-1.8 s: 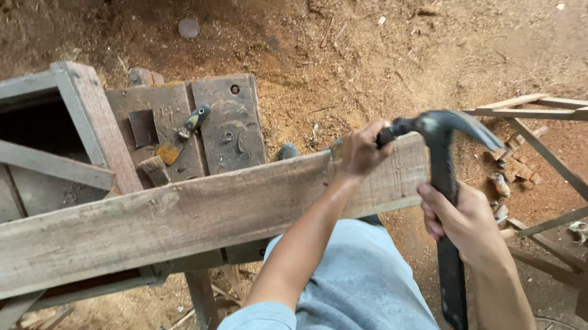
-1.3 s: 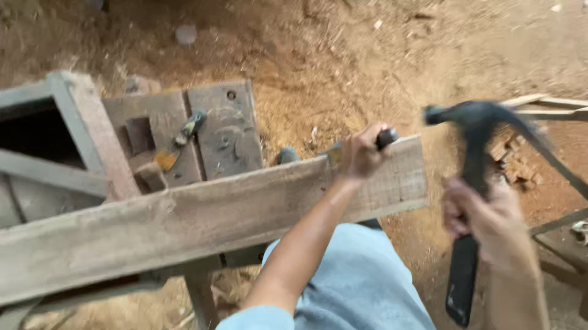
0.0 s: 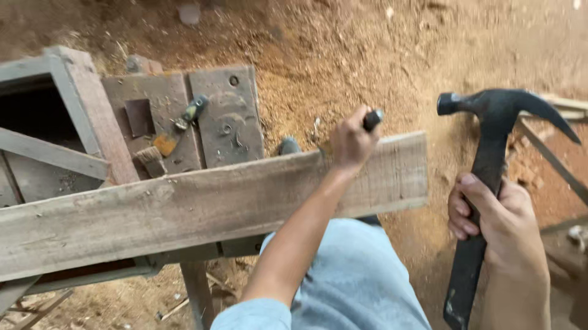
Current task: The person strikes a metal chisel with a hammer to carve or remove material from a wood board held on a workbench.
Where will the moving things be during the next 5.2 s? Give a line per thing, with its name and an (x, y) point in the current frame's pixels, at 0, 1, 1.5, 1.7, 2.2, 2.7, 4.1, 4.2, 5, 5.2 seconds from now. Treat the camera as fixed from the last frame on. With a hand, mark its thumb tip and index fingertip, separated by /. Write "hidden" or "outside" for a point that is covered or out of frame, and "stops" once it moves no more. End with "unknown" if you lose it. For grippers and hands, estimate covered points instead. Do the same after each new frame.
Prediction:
black claw hammer: (488, 170) (441, 194) (460, 200) (418, 192) (450, 198) (483, 209) (426, 203) (455, 214) (480, 212) (422, 197)
metal chisel with black handle: (356, 131) (346, 149) (342, 154) (344, 147) (347, 152) (346, 148) (347, 158) (346, 156) stops
left hand: (378, 113)/(373, 124) (363, 135)/(364, 142) (358, 139)/(357, 149) (363, 138)/(363, 146) (367, 139)/(368, 141) (365, 145)/(366, 150) (369, 157)/(366, 164) (368, 153)/(365, 161) (366, 158)/(361, 168) (360, 156)/(365, 160)
right hand: (463, 178)/(463, 191) (420, 213)/(415, 217) (438, 219)/(434, 221) (407, 212)/(410, 226) (432, 218)/(429, 224) (447, 222)/(440, 228) (414, 215)/(414, 229) (427, 221)/(423, 228) (444, 224)/(440, 230) (414, 215)/(415, 229)

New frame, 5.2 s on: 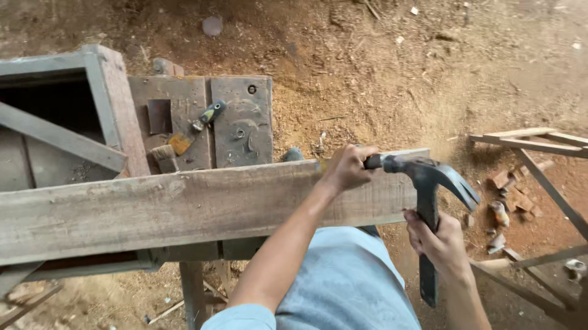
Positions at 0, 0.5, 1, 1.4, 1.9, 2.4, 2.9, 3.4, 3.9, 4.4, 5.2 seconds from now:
black claw hammer: (427, 209) (466, 228) (475, 217) (473, 226) (433, 208) (467, 226) (471, 222) (425, 212) (434, 211) (460, 211) (452, 222)
metal chisel with black handle: (354, 163) (356, 164) (356, 168) (357, 172) (357, 166) (358, 168) (356, 167) (352, 160) (347, 163) (348, 154) (290, 144)
left hand: (369, 167)/(374, 172) (377, 162)/(375, 169) (378, 166)/(377, 170) (376, 168)/(374, 175) (382, 167)/(379, 169) (382, 165)/(385, 159) (378, 166)/(376, 170) (377, 155)/(371, 166) (368, 154)/(365, 163) (368, 154)/(374, 153) (306, 133)/(304, 145)
right hand: (419, 226)/(419, 239) (440, 231)/(436, 246) (442, 224)/(439, 235) (441, 227)/(439, 238) (420, 225)/(423, 239) (440, 230)/(439, 242) (442, 226)/(438, 237) (420, 223)/(424, 243) (426, 215)/(430, 233) (429, 218)/(427, 236) (436, 229)/(435, 247)

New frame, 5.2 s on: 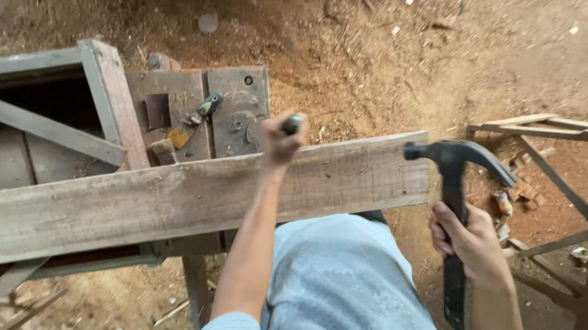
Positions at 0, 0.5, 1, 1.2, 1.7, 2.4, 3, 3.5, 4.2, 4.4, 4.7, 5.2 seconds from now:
black claw hammer: (452, 200) (519, 215) (563, 196) (558, 184) (520, 168) outside (524, 162) (531, 175) outside (552, 153) stops
metal chisel with black handle: (285, 131) (430, 124) (429, 128) (428, 139) (435, 120) (431, 127) (426, 122) (414, 137) (406, 124) (408, 126) (406, 129) (401, 122)
left hand: (301, 120)/(299, 132) (459, 117)/(452, 122) (450, 118)/(443, 127) (453, 125)/(446, 134) (453, 113)/(449, 119) (454, 118)/(447, 123) (447, 117)/(442, 123) (442, 126)/(435, 126) (431, 111)/(424, 121) (431, 114)/(423, 124) (426, 114)/(420, 122) (426, 107)/(421, 117)
right hand: (435, 207)/(435, 226) (503, 224)/(498, 239) (545, 204)/(540, 224) (535, 186)/(532, 206) (501, 183)/(506, 195) (573, 163)/(560, 180) (513, 177)/(522, 194) (513, 177)/(523, 198) (580, 189)/(570, 200) (520, 162)/(517, 174) (515, 156)/(512, 166) (525, 158)/(518, 165)

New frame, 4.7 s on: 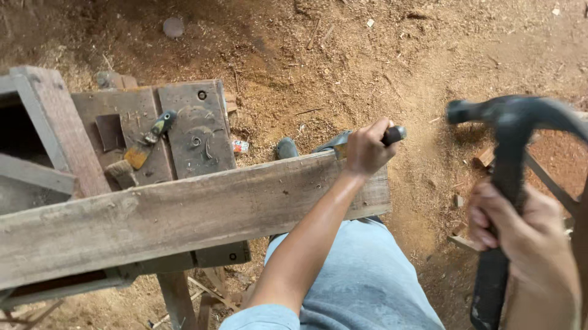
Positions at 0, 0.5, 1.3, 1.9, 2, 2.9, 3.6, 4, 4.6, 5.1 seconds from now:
black claw hammer: (507, 179) (509, 176) (440, 191) (453, 183) (437, 181) (428, 173) (432, 182) (438, 180) (454, 198) (453, 183)
metal chisel with black handle: (372, 142) (366, 136) (365, 144) (363, 146) (366, 143) (361, 137) (362, 142) (365, 144) (370, 146) (365, 147)
left hand: (392, 127)/(387, 135) (390, 120)/(387, 130) (386, 125)/(385, 136) (387, 131)/(385, 139) (387, 127)/(386, 133) (379, 118)/(379, 127) (385, 125)/(384, 130) (389, 126)/(386, 131) (405, 133)/(388, 140) (393, 132)/(385, 139)
right hand: (471, 186)/(468, 196) (483, 186)/(477, 192) (430, 202)/(430, 219) (432, 190)/(430, 198) (422, 195)/(421, 207) (420, 188)/(421, 210) (429, 194)/(430, 212) (427, 191)/(426, 207) (450, 208)/(438, 218) (452, 193)/(441, 209)

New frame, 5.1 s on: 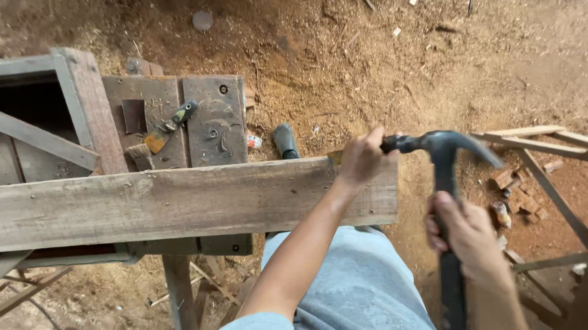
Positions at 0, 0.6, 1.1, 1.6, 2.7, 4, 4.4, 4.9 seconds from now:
black claw hammer: (446, 191) (464, 186) (504, 199) (475, 202) (425, 173) (436, 171) (451, 163) (432, 167)
metal chisel with black handle: (366, 150) (372, 151) (359, 144) (359, 146) (351, 144) (347, 146) (348, 136) (345, 144)
left hand: (394, 138)/(385, 144) (392, 141)/(388, 137) (382, 129)/(377, 131) (383, 127)/(378, 127) (367, 126)/(364, 129) (364, 125)/(362, 127) (364, 122)/(363, 125) (361, 121)/(360, 129)
right hand: (443, 200)/(432, 215) (454, 188)/(437, 203) (499, 212)/(479, 227) (469, 215)/(448, 226) (417, 175)/(406, 197) (424, 180)/(417, 196) (433, 166)/(420, 181) (423, 172)/(415, 190)

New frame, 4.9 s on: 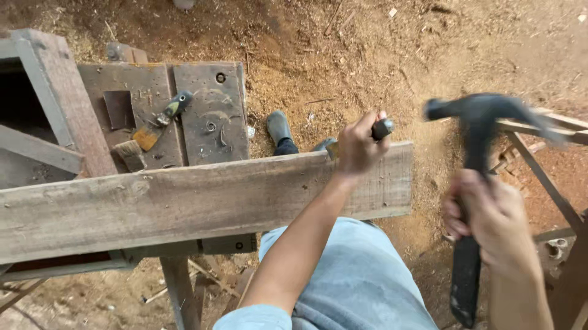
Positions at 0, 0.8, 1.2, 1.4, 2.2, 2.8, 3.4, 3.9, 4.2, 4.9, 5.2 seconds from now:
black claw hammer: (476, 170) (472, 171) (499, 166) (450, 161) (458, 178) (499, 185) (451, 172) (471, 177) (450, 178) (470, 182) (488, 177)
left hand: (383, 114)/(380, 122) (381, 109)/(380, 114) (386, 115)/(384, 117) (384, 118)/(382, 122) (392, 121)/(391, 123) (394, 122)/(391, 127) (390, 125)/(388, 131) (391, 119)/(388, 124) (388, 123)/(386, 127) (384, 126)/(385, 129) (389, 124)/(383, 130)
right hand: (466, 175)/(453, 193) (466, 174)/(452, 191) (482, 169)/(462, 186) (451, 169)/(442, 191) (458, 187)/(447, 206) (486, 189)/(465, 205) (456, 184)/(449, 206) (465, 180)/(456, 200) (456, 187)/(449, 208) (458, 192)/(449, 211) (471, 186)/(454, 205)

